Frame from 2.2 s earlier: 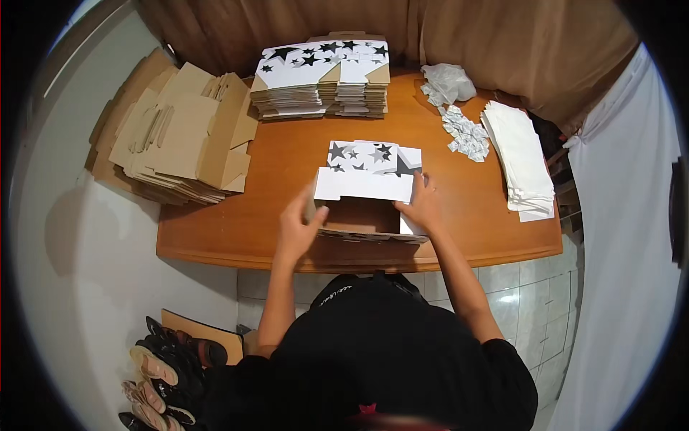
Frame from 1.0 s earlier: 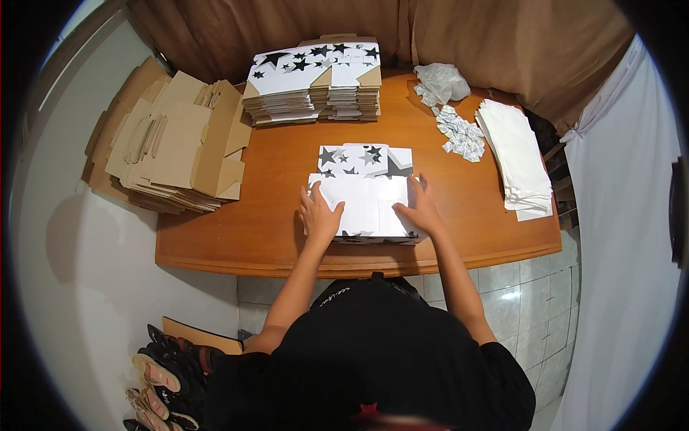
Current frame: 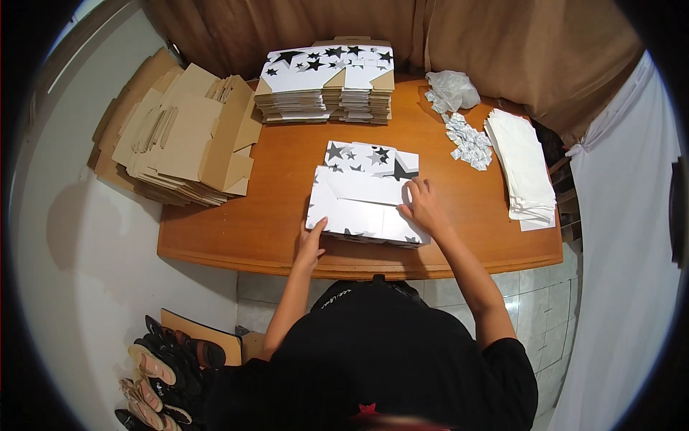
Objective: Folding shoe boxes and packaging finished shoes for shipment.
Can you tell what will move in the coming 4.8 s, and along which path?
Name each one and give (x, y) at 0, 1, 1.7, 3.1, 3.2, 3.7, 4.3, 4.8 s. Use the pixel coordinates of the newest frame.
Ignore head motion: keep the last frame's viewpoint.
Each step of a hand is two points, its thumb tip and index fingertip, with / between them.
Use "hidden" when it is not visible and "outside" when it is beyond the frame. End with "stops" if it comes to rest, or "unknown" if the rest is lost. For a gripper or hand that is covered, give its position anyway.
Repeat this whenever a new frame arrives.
star-patterned shoe box: (368, 199) (366, 189) (384, 183) (379, 180) (379, 180) (379, 181) (396, 174) (391, 171)
left hand: (326, 218)/(308, 214) (407, 249)/(422, 236) (405, 219)/(403, 216) (326, 208)/(325, 203) (326, 207)/(325, 203) (329, 196)/(322, 180) (367, 193)/(359, 176) (490, 209)/(495, 197)
right hand: (401, 209)/(408, 184) (417, 209)/(412, 212) (445, 199)/(430, 199) (427, 225)/(430, 222) (427, 224)/(430, 222) (430, 212)/(435, 206) (462, 202)/(464, 197) (515, 202)/(520, 195)

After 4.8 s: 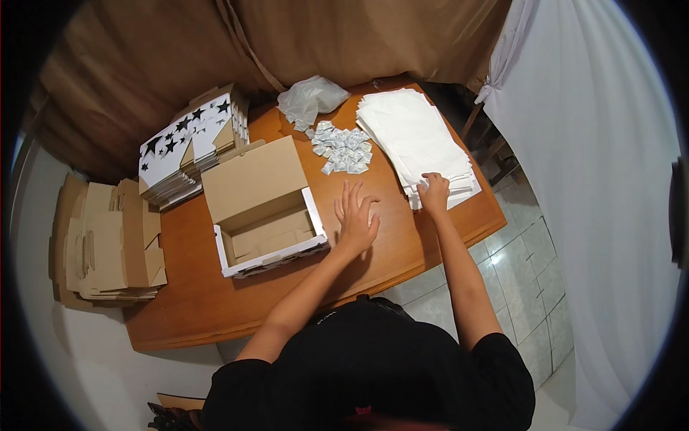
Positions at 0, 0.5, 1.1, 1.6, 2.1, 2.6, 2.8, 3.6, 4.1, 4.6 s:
white tissue paper sheet: (415, 138) (416, 134) (343, 184) (261, 213) (264, 211) (265, 208) stops
left hand: (374, 216)/(375, 202) (392, 197)/(389, 184) (327, 188)/(331, 176) (242, 221)/(241, 210) (293, 237)/(294, 231) (299, 233)/(303, 241) (285, 243)/(282, 249) (240, 214)/(232, 208) (233, 211)/(233, 215) (239, 214)/(226, 205)
right hand: (419, 186)/(424, 176) (425, 174)/(426, 170) (345, 249)/(347, 242) (289, 206)/(289, 193) (278, 194)/(266, 181) (277, 199)/(267, 182) (268, 203)/(257, 183) (272, 206)/(260, 186) (293, 202)/(277, 185) (292, 202)/(279, 184)

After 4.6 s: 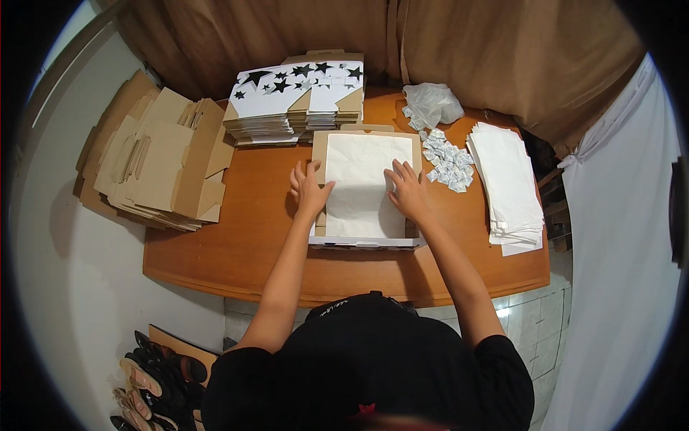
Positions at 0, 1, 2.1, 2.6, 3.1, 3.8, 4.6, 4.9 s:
left hand: (335, 184)/(323, 170) (310, 283)/(297, 273) (162, 422)/(148, 425) (147, 415)/(137, 414) (160, 422)/outside (162, 423)/(164, 429) (168, 422)/(164, 428) (172, 429)/outside
right hand: (393, 194)/(389, 172) (339, 278)/(328, 265) (176, 396)/(160, 391) (154, 402)/(143, 396) (144, 412)/(144, 402) (151, 406)/(149, 399) (148, 415)/(153, 405) (153, 417)/(157, 407)

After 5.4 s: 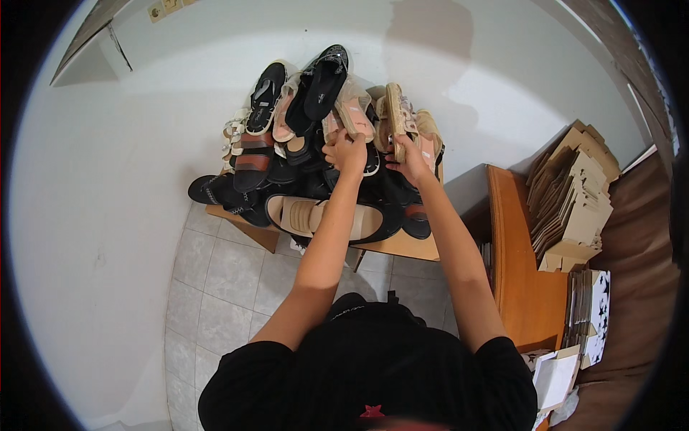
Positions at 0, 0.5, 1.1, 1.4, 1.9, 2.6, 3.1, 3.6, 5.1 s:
beige lace espadrille shoe: (397, 122) (399, 127) (416, 138) (441, 167) (517, 218) (539, 354) (549, 392) (567, 383) (558, 373)
beige lace espadrille shoe: (353, 111) (356, 107) (377, 82) (419, 135) (489, 206) (561, 309) (564, 384) (564, 376) (562, 371)
left hand: (361, 138)/(346, 132) (369, 112)/(354, 113) (370, 113)/(369, 97) (390, 192)/(396, 142) (463, 243)/(459, 213) (530, 298)/(532, 313) (538, 359)/(523, 376) (539, 360)/(531, 367) (536, 345)/(543, 345)
right hand: (395, 134)/(390, 141) (404, 143)/(395, 145) (424, 160)/(411, 157) (439, 185)/(425, 173) (457, 248)/(477, 228) (536, 369)/(552, 356) (534, 406)/(552, 391) (543, 397)/(572, 386) (529, 382)/(540, 385)

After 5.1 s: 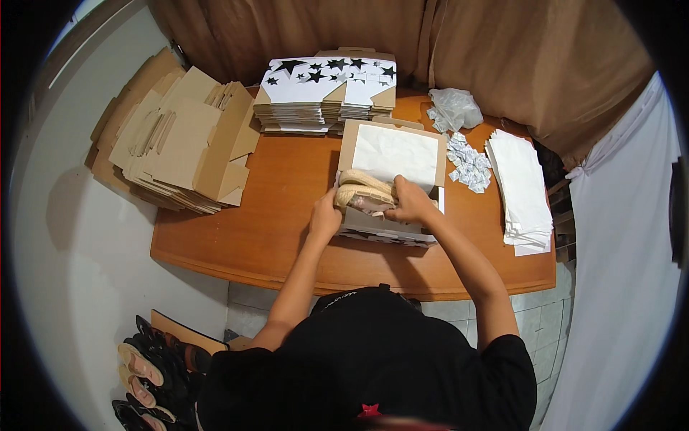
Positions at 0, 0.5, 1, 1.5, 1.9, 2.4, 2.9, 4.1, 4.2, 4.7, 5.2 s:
white tissue paper sheet: (395, 165) (395, 165) (395, 165) (395, 165) (395, 165) (395, 165) (395, 165) (390, 210) (390, 212) (391, 206) (387, 205)
beige lace espadrille shoe: (364, 200) (376, 215) (381, 216) (407, 211) (407, 211) (407, 211) (407, 211) hidden hidden hidden hidden
beige lace espadrille shoe: (368, 181) (378, 200) (380, 200) (407, 194) (407, 194) (407, 194) (407, 194) hidden hidden hidden hidden
small silica gel packet: hidden hidden hidden hidden (470, 188) (463, 180) (374, 185) hidden hidden hidden hidden
left hand: (332, 207)/(336, 191) (332, 207)/(337, 192) (356, 207)/(354, 191) (405, 202)/(405, 189) (442, 222)/(444, 201) (410, 205)/(402, 185) (382, 220)/(368, 198) (350, 213)/(361, 211) (347, 224)/(358, 222) (381, 241)/(383, 227) (376, 237)/(367, 225)
right hand: (386, 212)/(397, 188) (382, 225)/(388, 199) (379, 227)/(384, 192) (447, 193)/(451, 185) (466, 189)/(472, 182) (460, 179)/(462, 179) (381, 184)/(380, 176) (433, 222)/(428, 219) (432, 229)/(423, 228) (398, 239)/(398, 227) (396, 225)/(400, 221)

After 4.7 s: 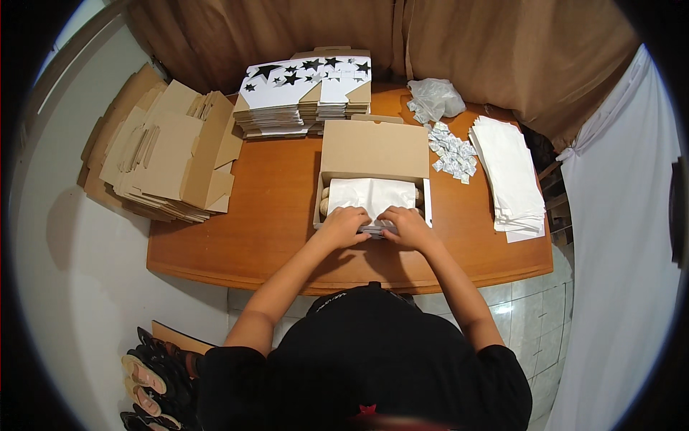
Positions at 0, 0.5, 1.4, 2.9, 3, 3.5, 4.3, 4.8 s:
star-patterned shoe box: (374, 189) (374, 189) (373, 195) (373, 205) (372, 204) (369, 196) stops
left hand: (366, 236)/(367, 222) (360, 233)/(352, 222) (330, 228)/(320, 214) (344, 240)/(321, 228) (348, 242)/(332, 228) (364, 241)/(359, 224) (347, 224)/(347, 210) (353, 226)/(353, 213)
right hand: (382, 233)/(382, 221) (379, 219)/(385, 215) (429, 163)/(439, 158) (396, 230)/(412, 211) (395, 228)/(410, 210) unknown

